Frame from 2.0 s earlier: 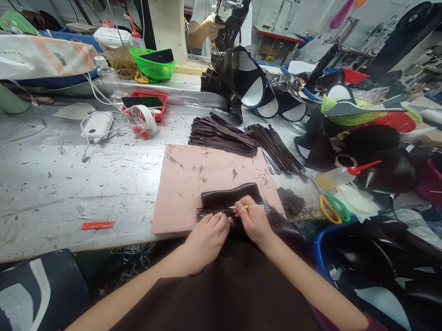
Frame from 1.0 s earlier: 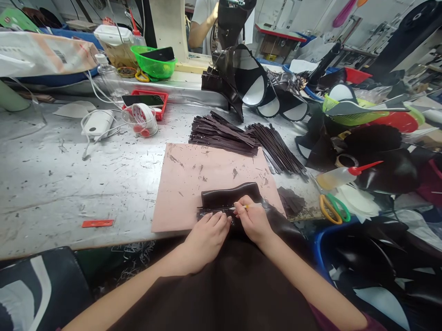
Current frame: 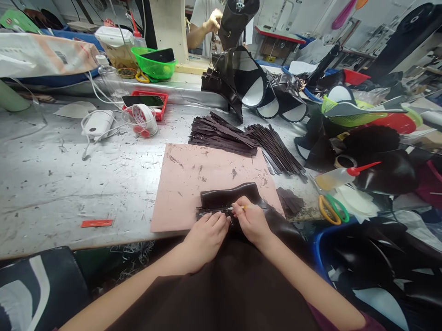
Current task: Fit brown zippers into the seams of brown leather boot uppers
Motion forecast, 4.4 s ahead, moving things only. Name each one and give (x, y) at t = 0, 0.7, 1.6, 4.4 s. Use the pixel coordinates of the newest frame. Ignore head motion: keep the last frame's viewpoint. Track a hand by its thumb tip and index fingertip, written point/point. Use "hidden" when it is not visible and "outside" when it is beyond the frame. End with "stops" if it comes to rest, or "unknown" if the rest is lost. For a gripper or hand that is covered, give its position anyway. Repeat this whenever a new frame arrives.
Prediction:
brown leather boot upper with zipper: (235, 206) (235, 205) (235, 205) (218, 213)
thin yellow-handled tool: (242, 208) (241, 208) (237, 211) (311, 191)
right hand: (234, 203)/(234, 211) (235, 203)/(234, 209) (230, 207)/(229, 214) (240, 202)/(235, 201)

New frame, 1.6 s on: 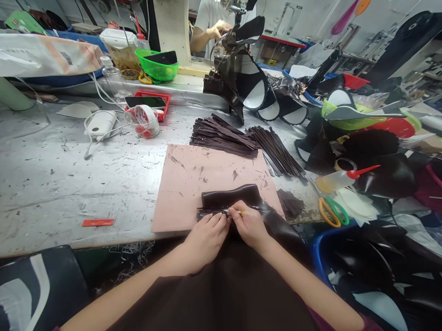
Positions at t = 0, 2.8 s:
brown leather boot upper with zipper: (236, 206) (220, 213)
thin yellow-handled tool: (238, 212) (312, 193)
right hand: (231, 208)/(230, 215) (242, 203)/(237, 201)

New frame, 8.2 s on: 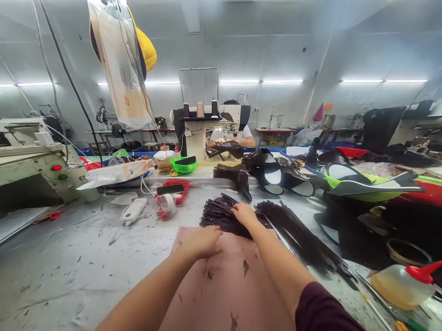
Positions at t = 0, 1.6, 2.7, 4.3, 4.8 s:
bunch of brown zippers: (227, 217) (235, 215) (237, 228) stops
right hand: (231, 209)/(234, 208) (271, 244)/(256, 226) outside outside outside

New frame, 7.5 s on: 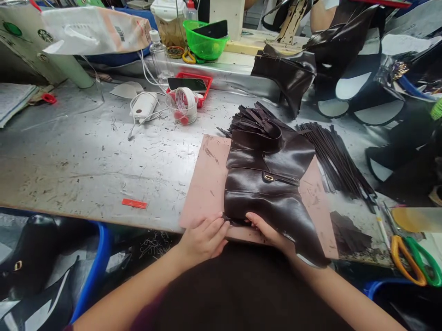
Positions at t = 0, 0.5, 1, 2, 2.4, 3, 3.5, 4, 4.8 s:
brown leather boot upper with buckle: (268, 184) (269, 184) (268, 183) (268, 181) (268, 175) (266, 173) (268, 172) (269, 165) (265, 168)
brown zipper: (238, 222) (240, 223) (247, 221) (260, 221) (271, 220) (280, 220) (276, 220) (284, 213) (278, 215)
yellow and green scissors: (411, 253) (411, 253) (411, 253) (411, 253) (411, 253) (411, 253) (411, 253) (383, 263) (332, 281)
left hand: (224, 237)/(230, 224) (225, 236)/(230, 224) (237, 234)/(240, 216) (251, 252)/(256, 226) (257, 250)/(254, 230) (272, 251)/(277, 230) (290, 249)/(301, 222) (290, 245)/(293, 222) (293, 250)/(292, 219)

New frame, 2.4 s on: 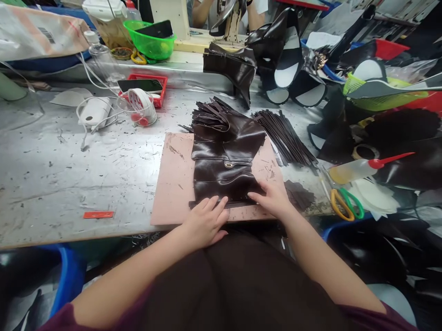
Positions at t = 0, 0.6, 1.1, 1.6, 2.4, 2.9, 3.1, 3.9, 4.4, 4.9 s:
brown leather boot upper with buckle: (228, 164) (226, 162) (227, 161) (227, 154) (223, 157) (222, 157) (223, 156) (228, 154) (233, 156) (233, 156)
brown zipper: (238, 203) (246, 201) (244, 201) (251, 194) (245, 197) (242, 196) (241, 196) (245, 193) (246, 198) (244, 199)
yellow and green scissors: (343, 201) (343, 201) (343, 201) (324, 213) (283, 238) (273, 228) (285, 227) (346, 196) (362, 195) (362, 195)
left hand: (227, 231)/(223, 215) (240, 229)/(242, 210) (253, 223)/(259, 198) (254, 219)/(255, 200) (255, 223)/(253, 197) (253, 220)/(252, 198) (253, 219)/(253, 198) (254, 205)/(256, 194) (255, 200)/(259, 195) (261, 197)/(260, 199)
right hand: (248, 193)/(246, 183) (253, 194)/(254, 183) (261, 194)/(263, 193) (335, 190)/(330, 185) (270, 235)/(263, 227) (263, 224)/(258, 226) (274, 220)/(266, 218) (343, 197)/(349, 191) (265, 197)/(260, 199) (261, 199)/(261, 200)

